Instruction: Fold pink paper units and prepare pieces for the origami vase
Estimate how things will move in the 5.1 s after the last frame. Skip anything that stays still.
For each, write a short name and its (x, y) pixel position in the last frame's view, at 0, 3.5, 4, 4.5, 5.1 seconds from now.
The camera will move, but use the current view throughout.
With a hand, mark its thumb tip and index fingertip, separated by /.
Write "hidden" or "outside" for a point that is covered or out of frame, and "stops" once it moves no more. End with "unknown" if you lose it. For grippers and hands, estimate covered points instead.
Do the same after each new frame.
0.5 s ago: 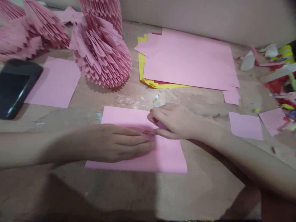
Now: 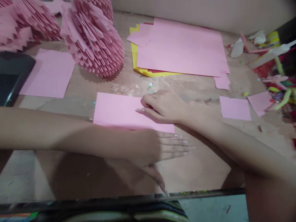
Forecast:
pink paper sheet: (132, 122) (158, 33) outside (164, 11) outside
right hand: (137, 111)/(146, 108) outside/(208, 13) outside (187, 47)/(181, 57) outside/(179, 18)

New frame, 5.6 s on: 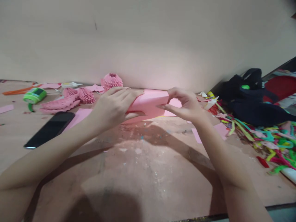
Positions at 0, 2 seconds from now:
pink paper sheet: (146, 104) (139, 123)
left hand: (144, 110)/(143, 95) (134, 107)/(136, 111)
right hand: (159, 104)/(163, 102) (159, 108)/(159, 112)

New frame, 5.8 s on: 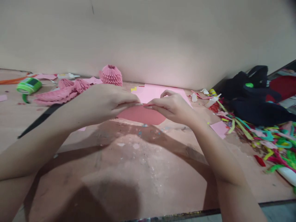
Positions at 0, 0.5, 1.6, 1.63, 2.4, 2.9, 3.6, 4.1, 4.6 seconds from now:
pink paper sheet: (141, 113) (155, 93) (144, 116) (144, 118) (143, 151) (139, 153) (136, 154) (135, 150) (136, 149)
left hand: (136, 100)/(136, 107) (126, 86)/(125, 71) (128, 82)/(118, 88) (126, 80)/(117, 87) (145, 123)/(143, 121) (148, 122)/(138, 125) (145, 117)/(133, 124) (133, 145)/(137, 126) (132, 152)/(131, 127)
right hand: (149, 105)/(146, 109) (173, 88)/(175, 98) (172, 108)/(164, 105) (171, 109)/(164, 105) (154, 127)/(153, 125) (150, 126)/(150, 125) (146, 122)/(146, 123) (143, 118)/(141, 119) (141, 140)/(140, 125)

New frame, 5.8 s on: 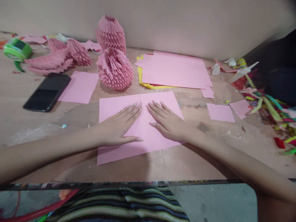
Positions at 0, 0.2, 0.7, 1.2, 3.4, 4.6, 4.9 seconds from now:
pink paper sheet: (142, 125) (143, 129) (120, 134) (120, 135) (145, 111) (143, 113) (142, 114)
pink paper half sheet: hidden hidden hidden (165, 123) (171, 120) stops
left hand: (140, 141)/(141, 111) (141, 142)/(141, 111) (141, 150)/(137, 113) (138, 157)/(135, 113) (140, 102)/(141, 99) (138, 102)/(142, 102) (137, 103)/(144, 104)

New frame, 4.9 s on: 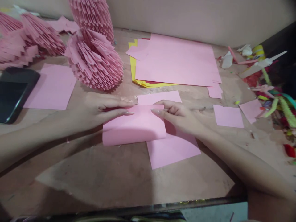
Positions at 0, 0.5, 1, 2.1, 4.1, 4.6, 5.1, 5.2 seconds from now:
pink paper sheet: (134, 125) (134, 124) (133, 129) (136, 127) (135, 113) (135, 101) (132, 95) (131, 95)
left hand: (127, 111)/(136, 110) (126, 110)/(136, 110) (131, 113)/(134, 114) (141, 136)/(141, 138) (150, 90)/(131, 99) unknown
right hand: (151, 108)/(162, 119) (149, 108)/(161, 120) (152, 115)/(153, 119) (139, 118)/(140, 115) (145, 89)/(149, 96) (160, 77)/(163, 88) (165, 76)/(159, 79) (160, 77)/(151, 82)

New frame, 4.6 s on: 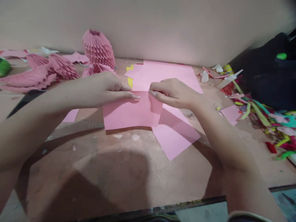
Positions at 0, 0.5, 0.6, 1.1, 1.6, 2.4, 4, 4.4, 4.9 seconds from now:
pink paper sheet: (132, 111) (130, 106) (129, 106) (150, 82) (151, 79) (147, 89) (140, 106) (136, 116) (137, 107)
right hand: (151, 93)/(154, 100) (154, 91)/(151, 93) (151, 93)/(145, 96) (172, 71)/(167, 78) (168, 80)/(157, 71) (157, 90)/(156, 95) (151, 97)/(148, 99) (146, 102)/(144, 105) (155, 91)/(153, 96)

